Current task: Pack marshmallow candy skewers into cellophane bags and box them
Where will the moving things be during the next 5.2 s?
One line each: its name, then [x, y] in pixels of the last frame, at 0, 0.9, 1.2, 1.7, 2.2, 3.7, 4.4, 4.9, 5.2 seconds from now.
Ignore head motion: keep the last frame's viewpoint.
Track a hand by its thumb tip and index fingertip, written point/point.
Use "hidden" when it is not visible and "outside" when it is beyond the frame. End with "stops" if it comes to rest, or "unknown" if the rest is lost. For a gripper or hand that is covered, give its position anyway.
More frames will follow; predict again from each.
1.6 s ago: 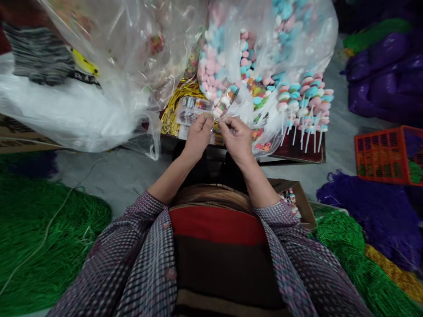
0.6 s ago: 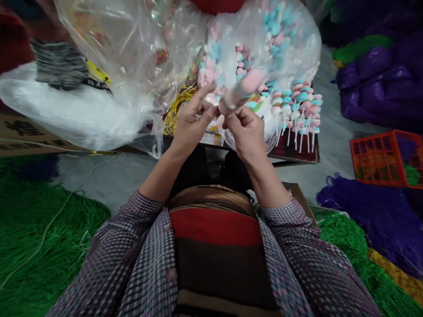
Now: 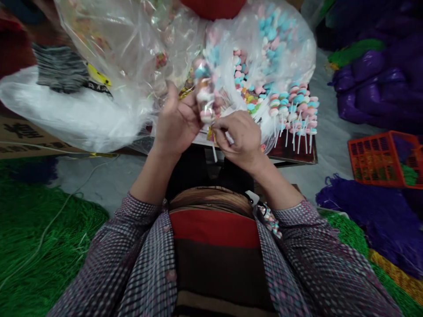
wrapped marshmallow skewer: [205, 97] [241, 166] [259, 165] hidden hidden hidden hidden hidden hidden
printed cellophane bag: hidden hidden hidden hidden hidden [235, 129] [221, 120] [220, 123] [225, 124]
marshmallow candy skewer: hidden hidden hidden hidden hidden hidden hidden [296, 118] [267, 140]
left hand: [167, 81]/[215, 98] [249, 162]/[251, 163] [253, 171]/[268, 168] [210, 111]/[204, 110] [202, 109]/[197, 108] [234, 129]/[221, 139] [222, 110]/[215, 128] [217, 108]/[211, 132] [219, 113]/[214, 131]
right hand: [216, 120]/[214, 126] [243, 144]/[241, 147] [272, 146]/[271, 148] [312, 209]/[313, 210] [292, 178]/[289, 175] [245, 127]/[247, 145] [301, 124]/[296, 131] [297, 148]/[293, 150] [284, 159]/[279, 162]

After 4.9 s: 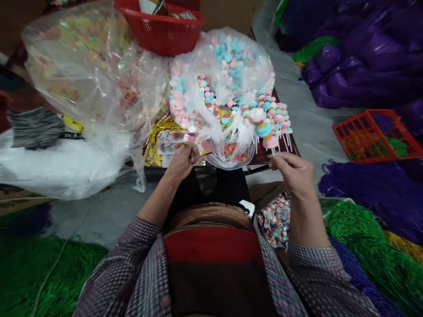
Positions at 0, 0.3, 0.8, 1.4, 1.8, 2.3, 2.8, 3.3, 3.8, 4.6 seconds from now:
printed cellophane bag: [195, 147] [200, 147] [198, 154] [202, 160] [203, 157] [204, 153] [203, 152] [211, 155] stops
marshmallow candy skewer: [263, 129] [242, 153] [238, 157] [240, 162] [237, 162] [237, 160] [237, 160] [262, 113] [247, 108] [237, 134]
left hand: [186, 136]/[189, 156] [190, 139]/[192, 154] [196, 144]/[195, 157] [203, 148]/[197, 161] [200, 142]/[196, 159] [202, 141]/[198, 155] [202, 141]/[197, 153] [209, 144]/[202, 157] [211, 147]/[202, 161] [211, 147]/[203, 159]
right hand: [272, 155]/[269, 157] [261, 170]/[258, 172] [261, 169]/[257, 170] [257, 171]/[255, 171] [256, 172]/[255, 172] [263, 169]/[260, 171] [263, 166]/[262, 167] [257, 154]/[250, 157] [244, 152]/[236, 154] [235, 161]/[230, 165]

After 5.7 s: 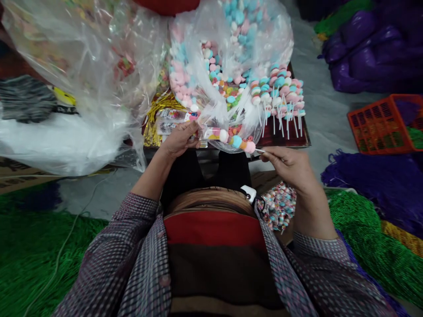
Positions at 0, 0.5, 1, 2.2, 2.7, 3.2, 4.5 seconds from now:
printed cellophane bag: [204, 133] [206, 136] [204, 135] [203, 141] [195, 99] [207, 94] [194, 117]
marshmallow candy skewer: [238, 142] [239, 143] [237, 144] [229, 147] [230, 126] [232, 130] [216, 137]
left hand: [202, 119]/[197, 134] [204, 120]/[199, 135] [204, 123]/[196, 137] [207, 132]/[200, 141] [192, 91]/[218, 113] [237, 117]/[226, 123] [201, 98]/[214, 100]
right hand: [262, 153]/[258, 154] [271, 147]/[267, 150] [267, 151]/[263, 155] [254, 151]/[250, 159] [251, 145]/[243, 155] [246, 156]/[239, 159] [238, 160]/[236, 159]

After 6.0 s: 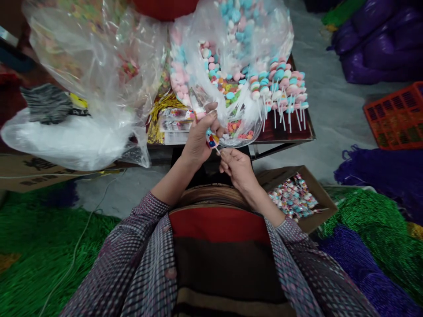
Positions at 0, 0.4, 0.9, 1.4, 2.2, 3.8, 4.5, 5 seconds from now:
printed cellophane bag: [203, 113] [205, 113] [208, 112] [214, 111] [203, 110] [159, 97] [139, 100] [158, 102]
marshmallow candy skewer: [208, 126] [207, 116] [209, 114] [215, 112] [205, 111] [159, 97] [140, 102] [158, 103]
gold twist tie: hidden hidden hidden hidden hidden hidden [181, 95] [165, 121]
left hand: [213, 102]/[217, 100] [223, 117]/[221, 111] [225, 120]/[225, 116] [228, 132]/[214, 143] [224, 122]/[224, 112] [167, 116]/[166, 124] [152, 115]/[154, 125] [165, 116]/[164, 123]
right hand: [221, 150]/[218, 156] [217, 150]/[213, 154] [222, 144]/[220, 153] [225, 144]/[222, 144] [215, 146]/[215, 153] [174, 101]/[180, 109] [180, 96]/[185, 104] [163, 119]/[171, 122]

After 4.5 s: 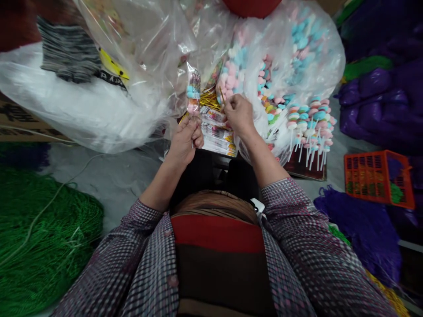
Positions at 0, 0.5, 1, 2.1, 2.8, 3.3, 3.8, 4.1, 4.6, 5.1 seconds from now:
printed cellophane bag: [193, 91] [209, 100] [219, 102] [247, 109] [253, 106] [248, 123] [238, 125] [248, 155] [268, 182] hidden
marshmallow candy skewer: [193, 93] [208, 101] [219, 103] [246, 112] [252, 109] [247, 125] [237, 129] [248, 155] [268, 182] hidden
gold twist tie: [222, 96] [208, 122] [212, 126] [236, 134] [240, 132] [248, 139] [238, 145] hidden hidden hidden
left hand: [198, 111]/[197, 122] [209, 116]/[205, 123] [209, 118]/[208, 130] [234, 125]/[233, 144] [252, 129]/[249, 111] [232, 110]/[245, 150] [232, 118]/[233, 143] [246, 163]/[248, 162] [260, 176]/[267, 181] [227, 113]/[221, 113]
right hand: [222, 97]/[221, 106] [206, 118]/[212, 125] [212, 125]/[214, 130] [240, 132]/[237, 139] [240, 131]/[237, 139] [252, 135]/[248, 141] [240, 142]/[240, 151] [240, 150]/[242, 156] [275, 167]/[277, 169] unknown

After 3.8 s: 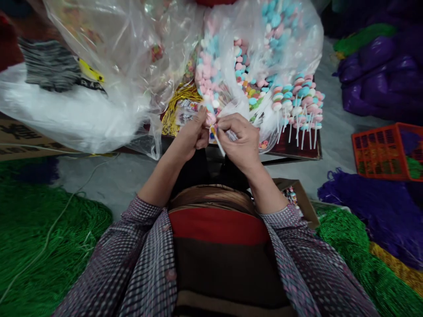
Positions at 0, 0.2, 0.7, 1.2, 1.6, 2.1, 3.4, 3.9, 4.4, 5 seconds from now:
printed cellophane bag: [210, 110] [223, 137] [253, 164] hidden hidden hidden hidden hidden hidden hidden
marshmallow candy skewer: [210, 114] [223, 137] [253, 164] hidden hidden hidden hidden hidden hidden hidden
printed cellophane bag: hidden hidden hidden [206, 111] [207, 104] [237, 126] [225, 121] [228, 119] [246, 126] [240, 130]
marshmallow candy skewer: hidden hidden hidden hidden hidden hidden hidden hidden [324, 70] [263, 97]
left hand: [205, 105]/[209, 129] [221, 145]/[222, 144] [244, 160]/[253, 164] [210, 104]/[204, 105] [205, 100]/[202, 102] [238, 131]/[231, 127] [235, 119]/[224, 134] [229, 111]/[220, 128] [230, 118]/[223, 131] [233, 125]/[232, 130]
right hand: [214, 126]/[216, 135] [217, 135]/[221, 141] [255, 148]/[261, 150] unknown

